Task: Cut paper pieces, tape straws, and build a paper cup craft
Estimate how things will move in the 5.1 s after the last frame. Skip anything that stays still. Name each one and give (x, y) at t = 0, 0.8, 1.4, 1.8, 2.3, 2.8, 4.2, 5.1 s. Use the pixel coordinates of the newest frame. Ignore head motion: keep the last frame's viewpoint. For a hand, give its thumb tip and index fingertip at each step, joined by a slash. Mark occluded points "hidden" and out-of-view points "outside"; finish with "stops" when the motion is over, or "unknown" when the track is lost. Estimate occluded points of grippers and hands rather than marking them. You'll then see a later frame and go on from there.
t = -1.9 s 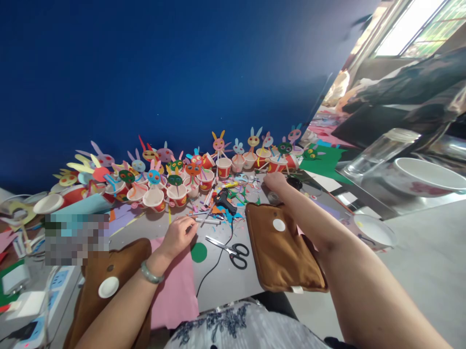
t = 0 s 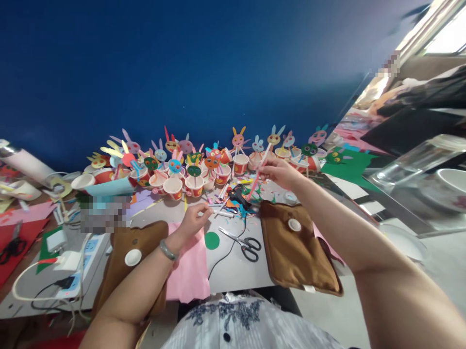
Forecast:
coral pink straw: (256, 181) (212, 208) (214, 205) (205, 202) (203, 202) (202, 208) (202, 213) (201, 209)
left hand: (213, 209)/(213, 214) (213, 210)/(216, 214) (211, 210)/(212, 211) (202, 201)/(203, 197) (201, 196)/(205, 197) (203, 199)/(203, 202) (208, 205)/(207, 200) (208, 205)/(207, 199)
right hand: (256, 169)/(259, 170) (212, 194)/(214, 192) (218, 191)/(222, 189) (216, 203)/(221, 203) (211, 209)/(216, 209) (229, 226)/(228, 227) unknown

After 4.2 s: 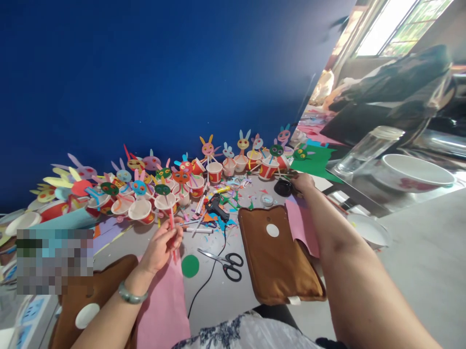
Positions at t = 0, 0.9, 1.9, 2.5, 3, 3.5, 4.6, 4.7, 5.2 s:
coral pink straw: (173, 238) (171, 234) (166, 239) (162, 229) (164, 228) (165, 229) (166, 228) (166, 229) (164, 231)
long green straw: hidden (286, 183) (177, 236) stops
short green straw: hidden hidden hidden hidden hidden hidden (218, 188) (213, 194) (208, 200)
left hand: (179, 228)/(180, 220) (177, 228)/(178, 219) (176, 229)/(182, 231) (174, 227)/(179, 230) (175, 226)/(180, 231) stops

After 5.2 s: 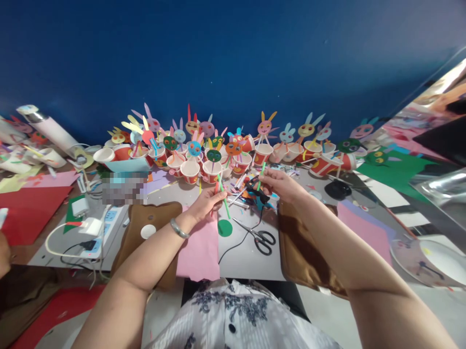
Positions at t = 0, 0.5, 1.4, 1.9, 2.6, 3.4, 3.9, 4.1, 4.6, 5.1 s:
coral pink straw: (216, 191) (216, 191) (209, 185) (213, 187) (214, 187) (216, 187) (211, 185) (212, 186) (214, 187) (211, 185)
long green straw: (224, 198) (225, 197) (218, 188) stops
short green straw: (261, 176) (234, 203) (221, 195) (223, 193) (224, 194) stops
left hand: (230, 192)/(231, 196) (230, 194)/(233, 195) (225, 187)/(219, 194) (226, 189)/(224, 195) (231, 195)/(222, 204) (230, 193)/(227, 199) (226, 188)/(220, 195) (227, 189)/(220, 196) (230, 193)/(221, 200) (226, 188)/(221, 194)
right hand: (255, 176)/(261, 182) (229, 204)/(240, 208) (221, 207)/(223, 215) (223, 205)/(227, 210) (230, 208)/(229, 212) (232, 210)/(224, 210) (225, 208)/(228, 211) (227, 209)/(228, 210) (230, 214)/(229, 214) (227, 214)/(228, 209)

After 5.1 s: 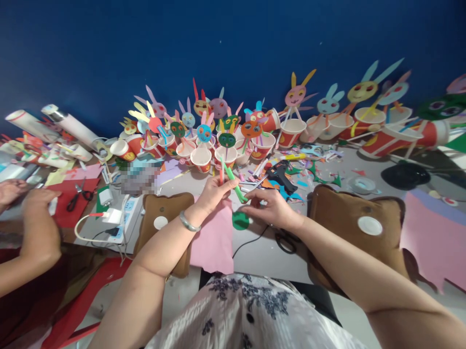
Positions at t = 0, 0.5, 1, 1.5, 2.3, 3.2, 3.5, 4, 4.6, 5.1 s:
coral pink straw: (222, 176) (227, 182) (228, 181) (230, 181) (228, 193) (230, 182) (243, 175) (249, 167) (239, 183) (233, 179)
long green straw: (234, 181) (237, 177) (238, 173) (239, 172) (238, 174) (244, 168) (260, 158) (271, 156) (246, 167) (270, 163)
short green straw: (238, 190) (245, 181) (248, 180) (250, 181) (248, 180) (256, 177) (268, 170) (272, 167) (254, 176) (269, 172)
left hand: (239, 180)/(234, 186) (246, 190)/(241, 191) (247, 188)/(242, 192) (245, 187)/(245, 190) (233, 171)/(240, 173) (236, 176)/(239, 176) (233, 181)/(237, 174) (236, 177)/(238, 171) (241, 180)/(243, 180) (240, 180)/(239, 178)
right hand: (241, 209)/(243, 202) (242, 201)/(250, 205) (242, 201)/(248, 207) (243, 201)/(251, 209) (242, 199)/(247, 206) (245, 193)/(247, 199) (253, 183)/(251, 189) (258, 177)/(258, 186) (245, 191)/(246, 197) (262, 173)/(259, 183)

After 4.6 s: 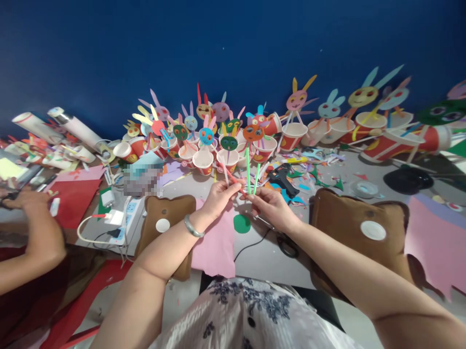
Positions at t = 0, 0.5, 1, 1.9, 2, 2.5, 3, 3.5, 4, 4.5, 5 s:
coral pink straw: (241, 186) (235, 182) (239, 183) (241, 189) (242, 191) (237, 190) (238, 190) (235, 188) (240, 193) (240, 194) (243, 196)
pale pink straw: (226, 174) (221, 172) (226, 175) (230, 175) (229, 175) (219, 174) (223, 174) (217, 172) (221, 176) (223, 176) (226, 177)
long green straw: (248, 171) (272, 166) (306, 181) stops
short green straw: (256, 179) (271, 175) (250, 182) (243, 187) (245, 189) (238, 185) (240, 188) (237, 185) (240, 186) (242, 188) (244, 188)
left hand: (243, 183)/(245, 183) (242, 183)/(241, 181) (247, 189)/(242, 191) (246, 184)/(252, 191) (247, 185)/(251, 192) (240, 178)/(237, 186) (242, 182)/(235, 193) (238, 178)/(233, 187) (243, 183)/(237, 192) (245, 185)/(243, 192) (249, 190)/(245, 196)
right hand: (247, 194)/(248, 200) (264, 177)/(261, 186) (244, 198)/(249, 211) (243, 205)/(242, 212) (242, 206)/(244, 215) (240, 211)/(244, 204) (243, 208)/(242, 210) (242, 206)/(242, 202) (244, 200)/(242, 207) (240, 209)/(242, 216) (244, 200)/(243, 212)

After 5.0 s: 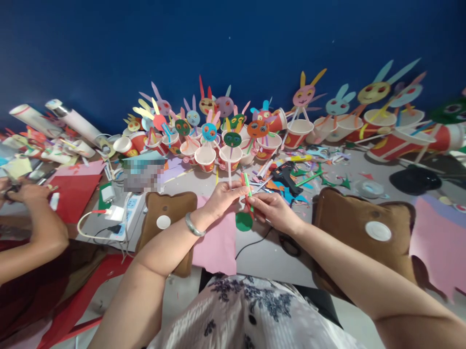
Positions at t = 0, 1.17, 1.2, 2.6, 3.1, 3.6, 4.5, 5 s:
coral pink straw: (247, 194) (243, 193) (243, 193) (250, 208) (249, 207) (248, 204) (246, 201) (251, 193)
left hand: (253, 188)/(249, 193) (246, 180)/(247, 188) (246, 180)/(246, 188) (255, 190)/(253, 195) (254, 187)/(249, 196) (249, 183)/(249, 190) (245, 179)/(241, 187) (234, 170)/(243, 177)

